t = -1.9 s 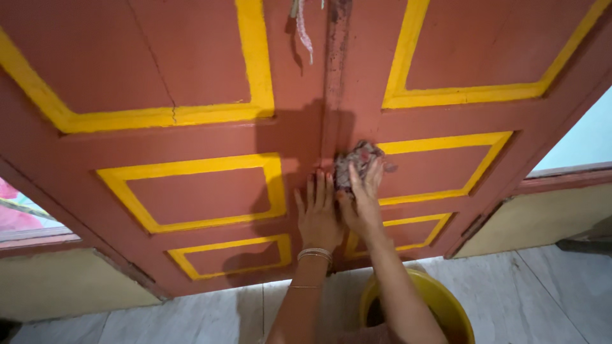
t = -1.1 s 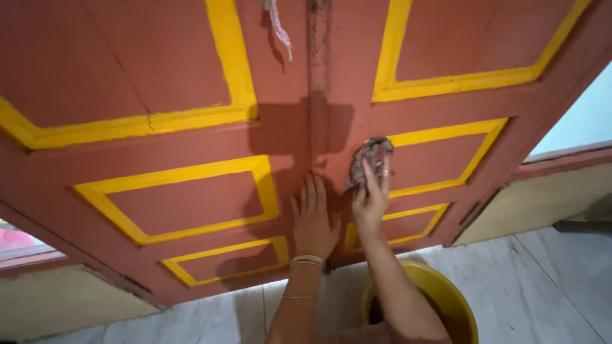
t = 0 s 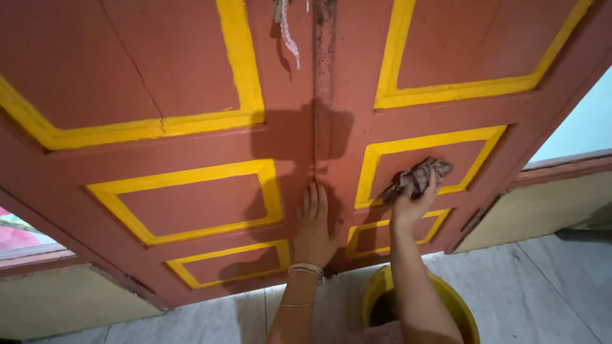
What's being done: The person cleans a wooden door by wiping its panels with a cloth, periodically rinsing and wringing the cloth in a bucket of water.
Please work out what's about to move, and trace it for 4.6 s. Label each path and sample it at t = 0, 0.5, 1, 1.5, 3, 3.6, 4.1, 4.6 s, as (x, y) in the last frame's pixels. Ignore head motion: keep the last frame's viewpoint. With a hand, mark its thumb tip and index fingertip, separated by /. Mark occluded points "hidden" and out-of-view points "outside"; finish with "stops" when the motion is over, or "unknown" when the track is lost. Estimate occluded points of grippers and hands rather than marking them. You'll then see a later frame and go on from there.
crumpled grey-brown cleaning cloth: (420, 178) (383, 171) (371, 174) (418, 183) (375, 174) (402, 172) (408, 174) (377, 182)
right hand: (408, 184)/(429, 168) (387, 192)/(385, 172) (368, 195)/(372, 174) (401, 187)/(426, 174) (368, 192)/(370, 172) (390, 187)/(403, 162) (400, 189)/(409, 170) (383, 202)/(377, 184)

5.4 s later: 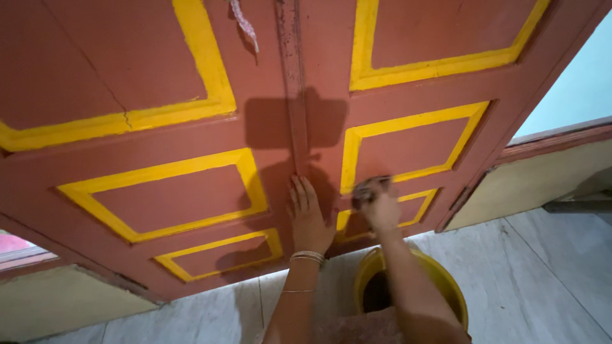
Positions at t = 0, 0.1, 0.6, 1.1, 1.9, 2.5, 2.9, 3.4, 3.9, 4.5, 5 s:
crumpled grey-brown cleaning cloth: (370, 191) (397, 184) (350, 203) (370, 174) (353, 163) (403, 166) (376, 167) (324, 170) (408, 166) (380, 163) (351, 160)
right hand: (365, 198)/(370, 183) (386, 189)/(394, 173) (349, 206)/(347, 193) (366, 188)/(387, 172) (352, 183)/(369, 162) (389, 177)/(399, 166) (380, 182)/(387, 164) (339, 190)/(338, 172) (394, 175)/(401, 166) (379, 182)/(383, 166) (350, 180)/(353, 165)

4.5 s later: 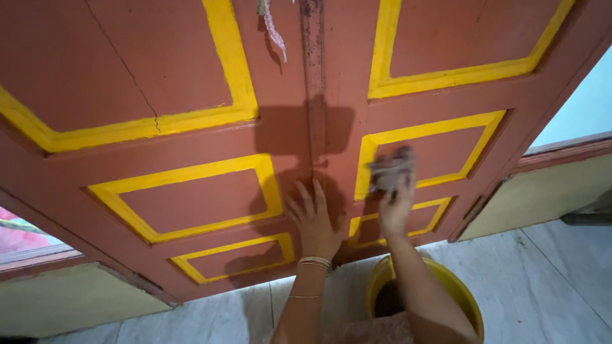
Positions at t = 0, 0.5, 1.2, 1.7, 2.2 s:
crumpled grey-brown cleaning cloth: (391, 171) (363, 168) (373, 165) (424, 180) (385, 175)
right hand: (390, 190)/(395, 174) (362, 187)/(365, 172) (374, 186)/(375, 172) (413, 182)/(422, 180) (377, 187)/(374, 177)

